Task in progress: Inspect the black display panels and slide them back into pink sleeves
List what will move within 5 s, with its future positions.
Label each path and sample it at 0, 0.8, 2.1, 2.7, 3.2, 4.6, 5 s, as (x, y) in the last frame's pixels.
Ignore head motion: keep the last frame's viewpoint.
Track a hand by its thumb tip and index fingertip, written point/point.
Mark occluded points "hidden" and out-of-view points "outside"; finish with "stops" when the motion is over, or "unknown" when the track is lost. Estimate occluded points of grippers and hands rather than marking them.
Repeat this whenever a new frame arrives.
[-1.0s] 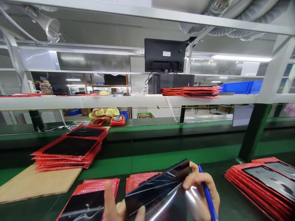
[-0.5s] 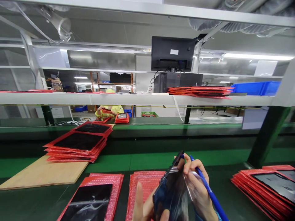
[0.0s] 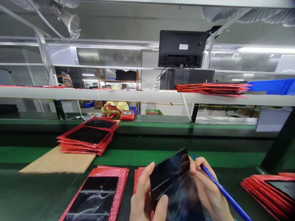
blue pen: (221, 189) (210, 174) (209, 173) (206, 182) (196, 199) outside outside
black display panel: (176, 190) (165, 195) (169, 195) (184, 206) hidden (118, 219) outside
pink bubble sleeve: (141, 184) (141, 184) (141, 184) (141, 184) (141, 184) (126, 213) (95, 218)
left hand: (161, 191)/(149, 163) (144, 165)/(140, 153) (147, 173)/(141, 153) (153, 175)/(144, 161) unknown
right hand: (192, 168)/(197, 168) (190, 168)/(195, 163) (184, 167)/(186, 156) (189, 169)/(189, 160) (180, 187)/(181, 192) (183, 220)/(178, 217) (196, 214)/(180, 205)

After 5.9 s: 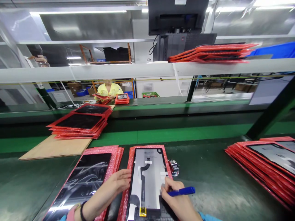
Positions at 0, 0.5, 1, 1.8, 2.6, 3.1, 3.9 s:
blue pen: (181, 192) (183, 184) (208, 180) (202, 165) (202, 165) (199, 157) (220, 184)
black display panel: (150, 183) (152, 183) (147, 176) (144, 147) (126, 138) (146, 147) (160, 144)
left hand: (130, 181)/(131, 172) (143, 171)/(139, 171) (138, 164)/(135, 147) (128, 137)/(121, 127) (125, 139)/(126, 134) (133, 154)/(151, 149) (121, 137)/(119, 138)
right hand: (162, 188)/(170, 195) (165, 177)/(170, 186) (186, 160)/(179, 168) (166, 145)/(167, 150) (174, 143)/(172, 132) (180, 148)/(169, 151) (195, 173)/(179, 152)

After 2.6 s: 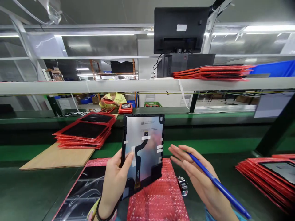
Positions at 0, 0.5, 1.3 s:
blue pen: (218, 184) (213, 175) (241, 208)
black display panel: (143, 153) (164, 163) (181, 162)
left hand: (135, 152)/(135, 147) (142, 169)/(162, 164) (131, 150)/(128, 150)
right hand: (185, 159)/(182, 146) (192, 164)/(180, 167) (213, 194)/(192, 169)

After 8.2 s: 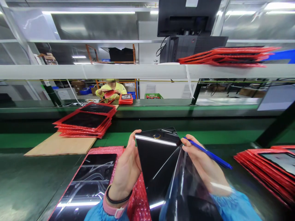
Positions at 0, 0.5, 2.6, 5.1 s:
blue pen: (207, 153) (199, 158) hidden (201, 201)
black display panel: hidden hidden (152, 188) (85, 199)
pink bubble sleeve: (139, 201) (139, 201) (151, 180) (92, 200)
left hand: (133, 137)/(139, 130) (151, 149)/(142, 134) (132, 177)/(131, 164) unknown

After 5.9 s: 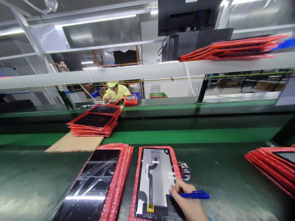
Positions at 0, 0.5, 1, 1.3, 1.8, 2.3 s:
blue pen: (191, 195) (195, 193) (195, 192) (220, 192) (227, 161) (211, 167)
black display panel: (157, 182) (157, 182) (159, 175) (162, 172) (159, 144) (153, 142)
right hand: (171, 187)/(180, 195) (172, 180)/(180, 191) (177, 179)/(178, 189) (198, 167)/(188, 175) (193, 147)/(184, 138) (175, 153)/(172, 151)

